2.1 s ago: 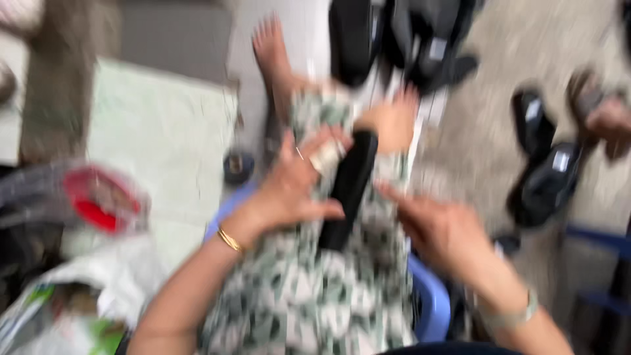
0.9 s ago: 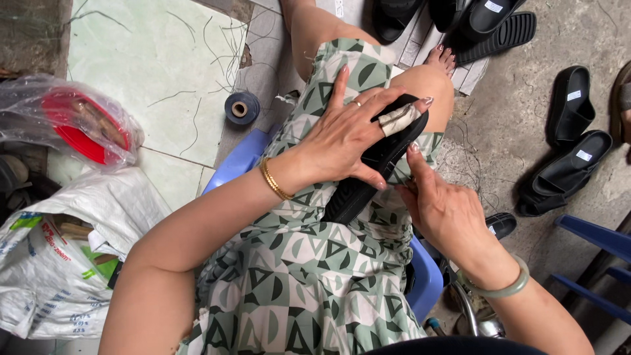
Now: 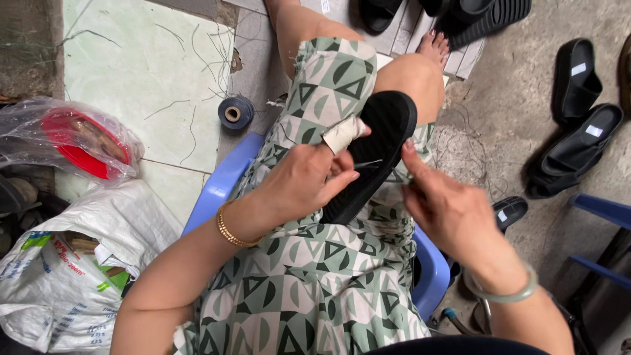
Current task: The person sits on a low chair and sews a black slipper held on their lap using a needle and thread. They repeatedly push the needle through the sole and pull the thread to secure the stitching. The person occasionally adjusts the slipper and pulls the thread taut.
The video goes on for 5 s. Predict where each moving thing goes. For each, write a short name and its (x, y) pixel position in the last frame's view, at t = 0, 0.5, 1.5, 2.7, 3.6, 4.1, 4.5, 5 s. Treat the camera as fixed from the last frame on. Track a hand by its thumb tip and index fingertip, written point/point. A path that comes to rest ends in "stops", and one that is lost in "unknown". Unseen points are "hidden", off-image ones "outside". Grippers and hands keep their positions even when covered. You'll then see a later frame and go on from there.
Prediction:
wooden-handled sewing awl: (414, 185) (459, 196) (476, 212) (422, 183) (416, 175) (423, 182) (483, 201) (457, 180)
strand of sewing thread: (365, 164) (360, 153) (478, 190) (361, 150) (372, 159) (372, 155) (365, 146) (403, 171)
left hand: (357, 179)/(359, 142) (328, 146)/(317, 134) outside/(370, 9) (367, 186)/(353, 136) (362, 182)/(339, 183) (364, 172)/(368, 127) (328, 135)/(322, 125) (370, 109)/(383, 97)
right hand: (406, 198)/(403, 155) (446, 193)/(439, 198) (537, 198)/(514, 216) (412, 196)/(397, 163) (407, 184)/(416, 148) (414, 188)/(411, 152) (452, 203)/(452, 212) (420, 185)/(424, 192)

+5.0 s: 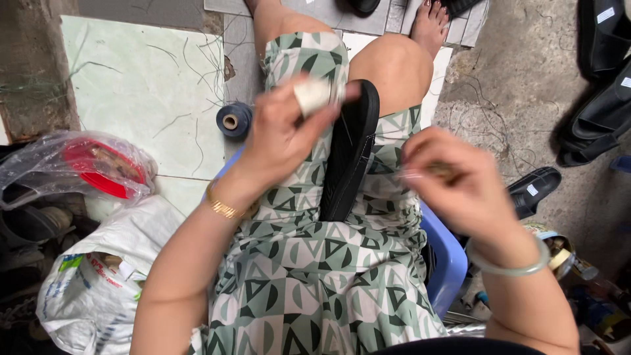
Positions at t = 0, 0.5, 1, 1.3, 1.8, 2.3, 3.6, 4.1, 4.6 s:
wooden-handled sewing awl: (441, 172) (467, 177) (411, 170) (409, 171) (390, 161) (402, 164) (413, 168) (469, 162) (471, 170)
strand of sewing thread: (380, 168) (388, 152) (341, 139) (341, 139) (342, 144) (343, 151) (343, 157) (383, 159) (377, 156)
right hand: (401, 180)/(407, 187) (468, 152)/(474, 159) (410, 181)/(385, 148) (412, 184)/(384, 149) (384, 174)/(386, 123) (398, 170)/(400, 136) (386, 169)/(385, 168) (432, 164)/(429, 169) (465, 148)/(464, 139)

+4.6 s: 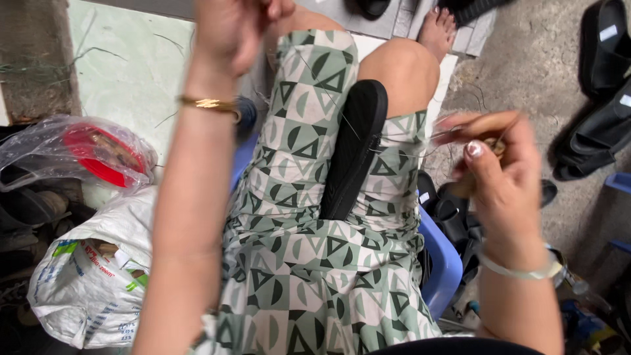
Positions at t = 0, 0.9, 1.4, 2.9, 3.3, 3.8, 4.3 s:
black slipper: (355, 150) (362, 150) (362, 137) (357, 146) stops
wooden-handled sewing awl: (478, 168) (426, 168) (415, 150) (438, 153) (477, 138) (479, 124) (419, 158)
strand of sewing thread: (385, 151) hidden hidden (356, 134) (402, 134) (362, 120) (350, 119)
left hand: outside/(257, 1) (382, 182)/(390, 80) (375, 171)/(390, 62) (318, 157)/(302, 145) (351, 8)/outside outside (370, 163)/(374, 65)
right hand: (473, 146)/(473, 137) (418, 179)/(398, 121) (402, 156)/(405, 109) (412, 161)/(411, 155) (452, 143)/(450, 153) (459, 135)/(474, 112) (420, 170)/(396, 131)

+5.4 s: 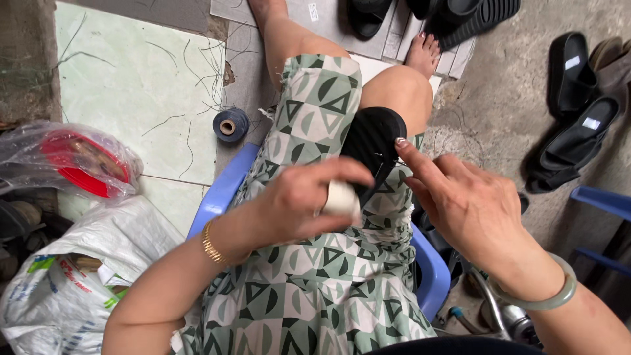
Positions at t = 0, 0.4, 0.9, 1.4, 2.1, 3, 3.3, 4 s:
black slipper: (371, 158) (372, 171) (364, 171) stops
wooden-handled sewing awl: (419, 177) (430, 184) (424, 175) (419, 167) (419, 169) (420, 187) (402, 175) (406, 178)
strand of sewing thread: (375, 163) (374, 165) (365, 155) (359, 156) (367, 137) hidden hidden (378, 166)
left hand: (362, 226)/(354, 211) (362, 177)/(367, 136) (346, 160)/(342, 151) (340, 160)/(330, 161) outside/(298, 5) (377, 200)/(394, 109) (380, 196)/(389, 108) (357, 225)/(358, 208)
right hand: (413, 187)/(405, 150) (429, 190)/(410, 148) (464, 231)/(464, 234) (394, 193)/(395, 185) (417, 153)/(415, 166) (430, 203)/(403, 156) (399, 182)/(390, 145) (395, 185)/(402, 156)

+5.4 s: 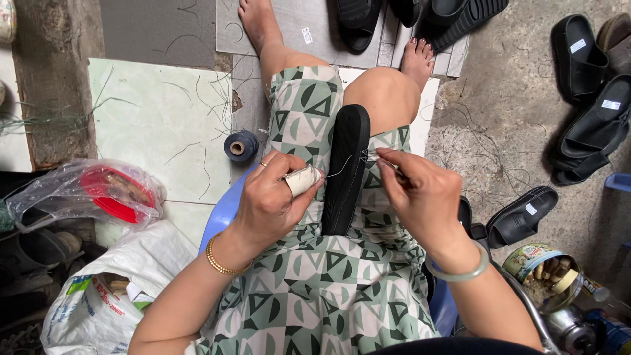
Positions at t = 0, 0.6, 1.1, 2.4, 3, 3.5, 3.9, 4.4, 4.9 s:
black slipper: (346, 170) (346, 170) (346, 170) (346, 170) (346, 170) (346, 170) (356, 172) (374, 181) (379, 181)
wooden-handled sewing awl: (399, 173) (404, 179) (362, 210) hidden (414, 175) (416, 168) (401, 143) (440, 191) (460, 195)
strand of sewing thread: (338, 170) (340, 175) (337, 202) (335, 140) (385, 165) (336, 157) (352, 172) (408, 184) (443, 193)
red thread snips: hidden hidden hidden hidden (403, 167) (391, 155) (392, 133) (453, 150) (482, 154)
left hand: (319, 179)/(315, 182) (330, 198)/(334, 180) (320, 268)/(313, 279) (306, 129)/(297, 130) (382, 157)/(375, 162) (336, 116)/(325, 118) (347, 186)/(340, 183) (409, 187)/(407, 191) (446, 196)/(438, 196)
right hand: (380, 165)/(380, 163) (375, 178)/(376, 185) (344, 199)/(335, 213) (444, 139)/(447, 136) (383, 172)/(397, 158) (385, 163)/(392, 158) (362, 143)/(369, 118) (422, 177)/(422, 148) (458, 175)/(455, 149)

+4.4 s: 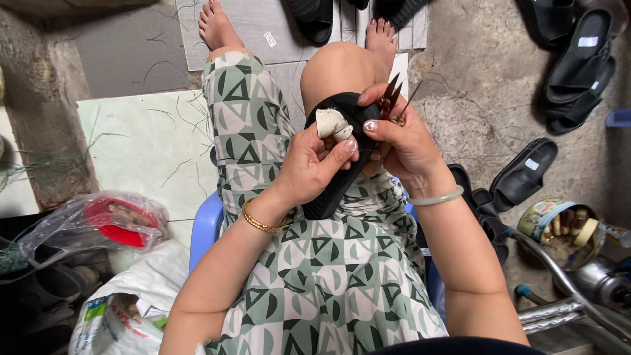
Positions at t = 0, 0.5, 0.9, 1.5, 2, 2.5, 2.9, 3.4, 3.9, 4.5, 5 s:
black slipper: (340, 156) (346, 156) (346, 152) (350, 155) (357, 161) outside hidden hidden hidden hidden hidden
wooden-handled sewing awl: (386, 143) (411, 145) (448, 157) (452, 147) (431, 152) outside outside (489, 164) (403, 123) (327, 41) (570, 144)
strand of sewing thread: (355, 143) (386, 143) (391, 132) (362, 120) (78, 128) hidden hidden hidden hidden hidden hidden
red thread snips: (388, 101) (421, 100) (424, 138) (424, 135) (433, 106) outside outside (430, 129) hidden hidden hidden
black slipper: (304, 8) (304, 8) (304, 8) (304, 8) (304, 8) (304, 8) (304, 8) (304, 8) (304, 8) outside (587, 5)
left hand: (356, 145)/(356, 151) (388, 144)/(383, 147) (386, 135)/(387, 137) (362, 133)/(365, 133) (77, 144)/(76, 150) (126, 152)/(129, 164) (153, 128)/(153, 130) (252, 142)/(247, 147) (253, 127)/(246, 135) (249, 120)/(240, 129) (242, 133)/(235, 132)
right hand: (364, 133)/(362, 107) (403, 125)/(397, 102) (416, 148)/(425, 139) (421, 144)/(427, 132) (425, 130)/(422, 117) outside (627, 235)/outside (424, 135)/(425, 134) (397, 91)/(393, 94) (316, 2)/(331, 8) (602, 98)/outside

